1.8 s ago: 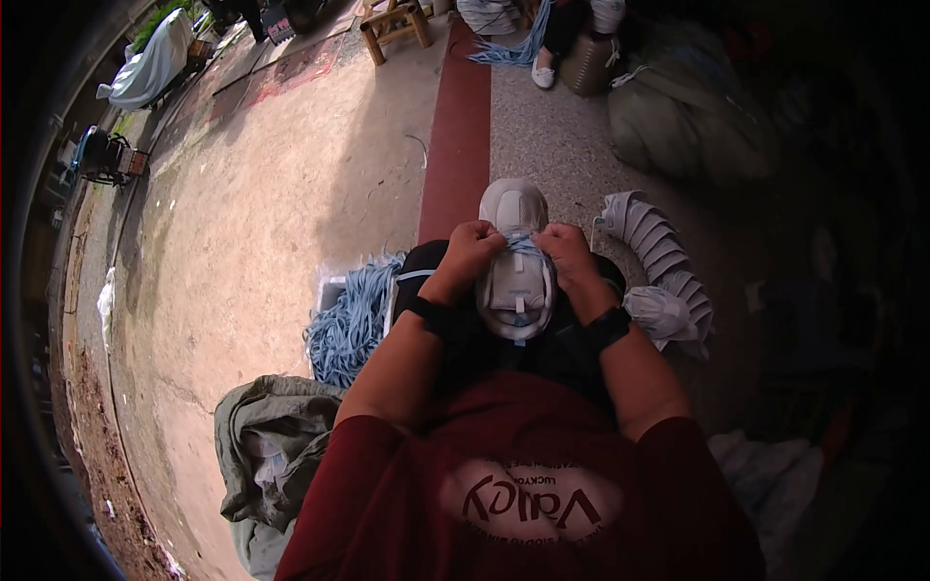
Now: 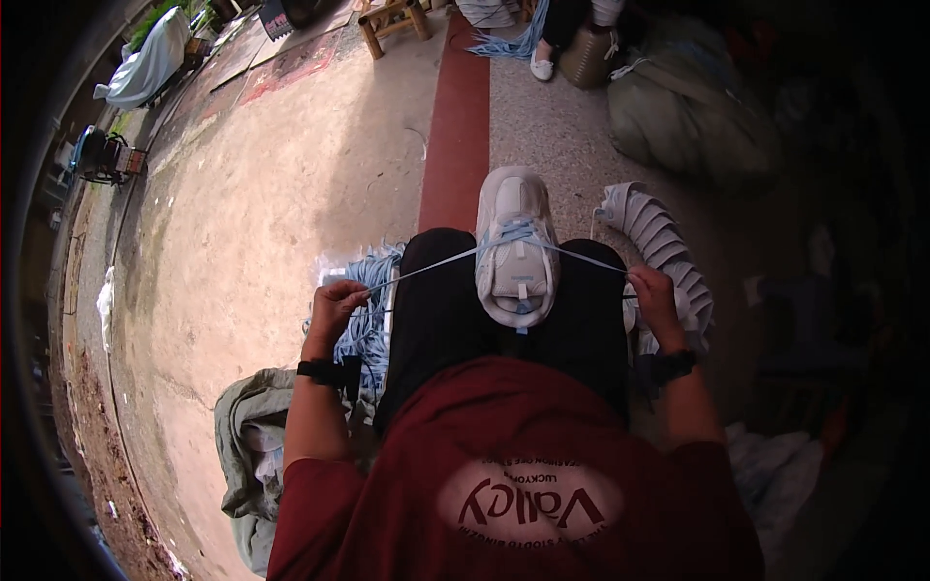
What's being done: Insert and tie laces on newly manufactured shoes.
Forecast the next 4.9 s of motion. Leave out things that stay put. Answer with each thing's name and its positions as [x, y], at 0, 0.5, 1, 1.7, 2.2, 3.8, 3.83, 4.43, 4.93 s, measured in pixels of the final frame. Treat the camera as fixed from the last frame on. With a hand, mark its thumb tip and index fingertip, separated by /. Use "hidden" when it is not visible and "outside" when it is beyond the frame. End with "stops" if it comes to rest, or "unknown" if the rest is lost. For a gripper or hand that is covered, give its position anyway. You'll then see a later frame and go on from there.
left hand: [366, 294]/[366, 290] [251, 394]/[251, 396] [309, 333]/[306, 343] [485, 243]/[483, 249] [480, 242]/[478, 248] [475, 254]/[472, 261] [473, 249]/[472, 256] [494, 236]/[491, 241] [498, 238]/[491, 237]
right hand: [629, 277]/[629, 276] [725, 390]/[723, 388] [674, 356]/[672, 364] [545, 231]/[550, 238] [537, 234]/[544, 236] [514, 243]/[513, 238] stops

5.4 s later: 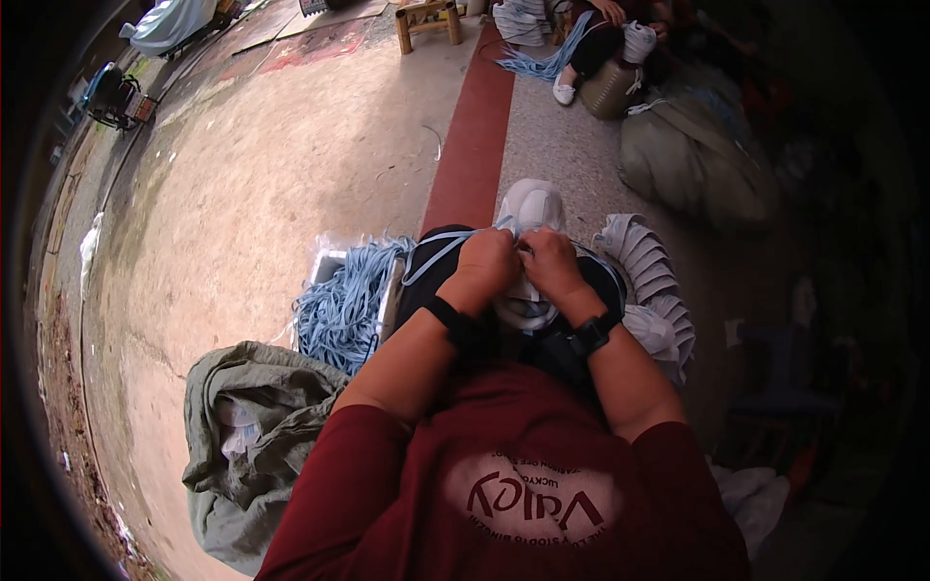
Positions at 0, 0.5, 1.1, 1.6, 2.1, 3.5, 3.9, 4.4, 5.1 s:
light blue shoelace: [513, 231] [526, 241] [540, 242] [528, 244] [531, 242] [534, 243] [538, 246] [533, 244] [522, 244]
left hand: [514, 254]/[507, 250] [504, 250]/[500, 251] [413, 235]/[408, 239] [391, 259]/[392, 248] [491, 224]/[494, 220] [426, 234]/[419, 228] [417, 249]/[412, 248] [343, 270]/[342, 255] [241, 339]/[241, 336]
right hand: [521, 251]/[525, 245] [548, 266]/[551, 276] [686, 302]/[682, 317] [625, 291]/[627, 277] [565, 240]/[564, 237] [657, 265]/[665, 261] [650, 304]/[654, 300] [672, 294]/[676, 292] [729, 393]/[728, 399]

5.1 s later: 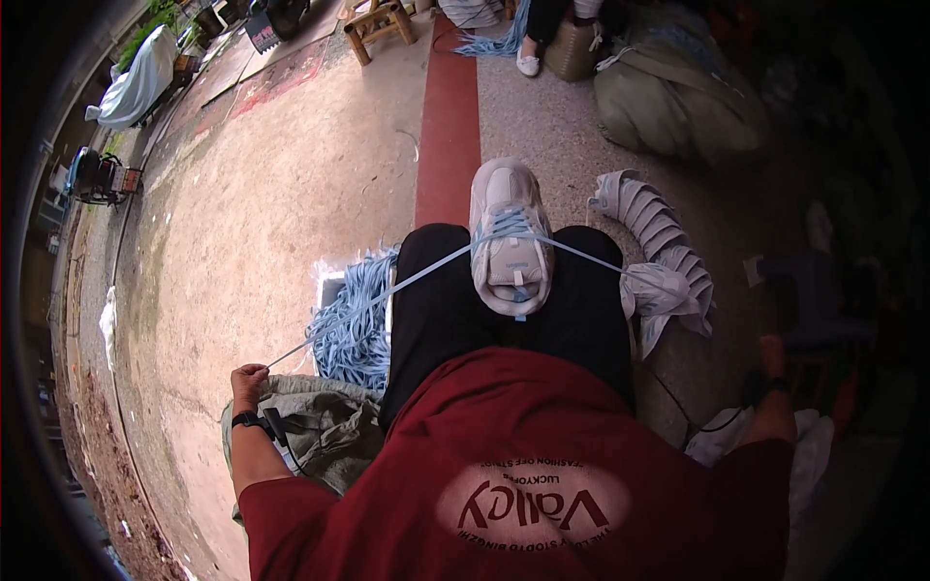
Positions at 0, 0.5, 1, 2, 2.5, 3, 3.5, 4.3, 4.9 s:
left hand: [264, 373]/[263, 371] [325, 327]/[328, 330] [468, 238]/[469, 249] [532, 243]/[528, 240] [433, 211]/[434, 222] [468, 231]/[466, 232] [486, 230]/[479, 224] [491, 243]/[484, 240] [488, 242]/[483, 239]
right hand: [759, 336]/[759, 343] [611, 287]/[615, 289] [538, 224]/[547, 229] [541, 233]/[538, 231] [530, 236]/[529, 226] [513, 245]/[509, 237] [506, 239]/[504, 235] [500, 244]/[503, 238] [577, 209]/[572, 207]

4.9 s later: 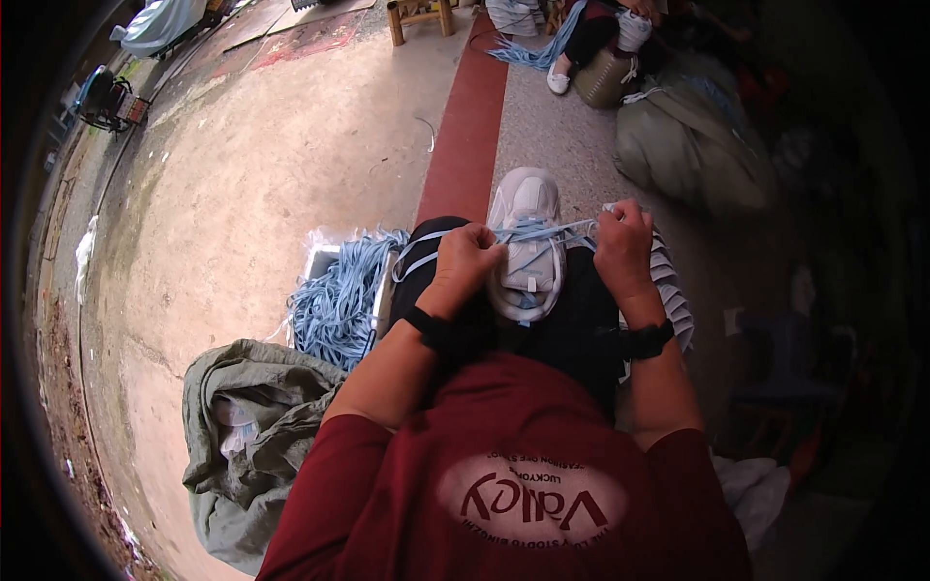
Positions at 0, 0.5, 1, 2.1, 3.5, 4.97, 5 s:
left hand: [501, 248]/[495, 244] [508, 250]/[510, 241] [503, 251]/[498, 253] [514, 252]/[515, 248] [532, 307]/[524, 314] [516, 239]/[524, 229] [518, 238]/[524, 229]
right hand: [595, 232]/[591, 229] [541, 254]/[537, 248] [546, 246]/[542, 242] [561, 239]/[561, 238] [547, 255]/[541, 255] [539, 256]/[537, 252] [539, 256]/[537, 252]

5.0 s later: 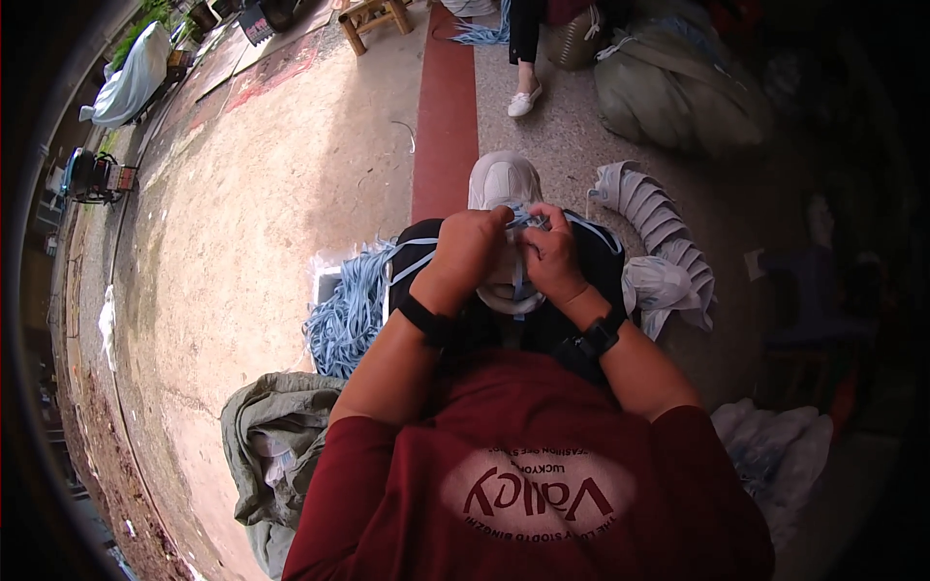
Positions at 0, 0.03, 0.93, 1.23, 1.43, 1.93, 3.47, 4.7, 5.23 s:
left hand: [499, 229]/[505, 218] [500, 228]/[506, 218] [489, 220]/[493, 226] [281, 272]/[285, 282] [272, 302]/[272, 305] [475, 226]/[470, 231] [467, 229]/[468, 244] [439, 285]/[428, 288] [490, 246]/[483, 245]
right hand: [527, 242]/[524, 238] [527, 242]/[524, 238] [539, 226]/[534, 237] [727, 252]/[722, 267] [715, 273]/[713, 278] [545, 215]/[545, 215] [545, 227]/[552, 240] [608, 268]/[608, 258] [533, 229]/[528, 229]

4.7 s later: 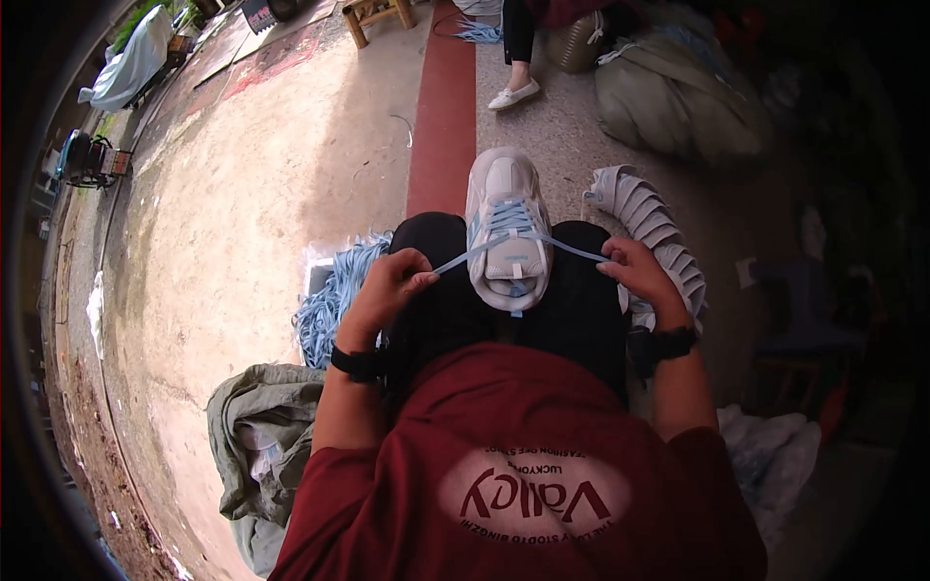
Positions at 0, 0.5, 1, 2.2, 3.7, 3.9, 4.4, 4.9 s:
left hand: [436, 278]/[425, 281] [489, 241]/[482, 240] [485, 245]/[479, 244] [490, 246]/[480, 243] [493, 237]/[500, 228] [499, 231]/[497, 229] [500, 239]/[503, 230] [404, 260]/[400, 257]
right hand: [604, 269]/[605, 259] [532, 226]/[528, 226] [538, 230]/[535, 222] [535, 218]/[535, 220] [535, 234]/[543, 230] [537, 231]/[543, 226] [551, 246]/[531, 237] [639, 270]/[639, 265]

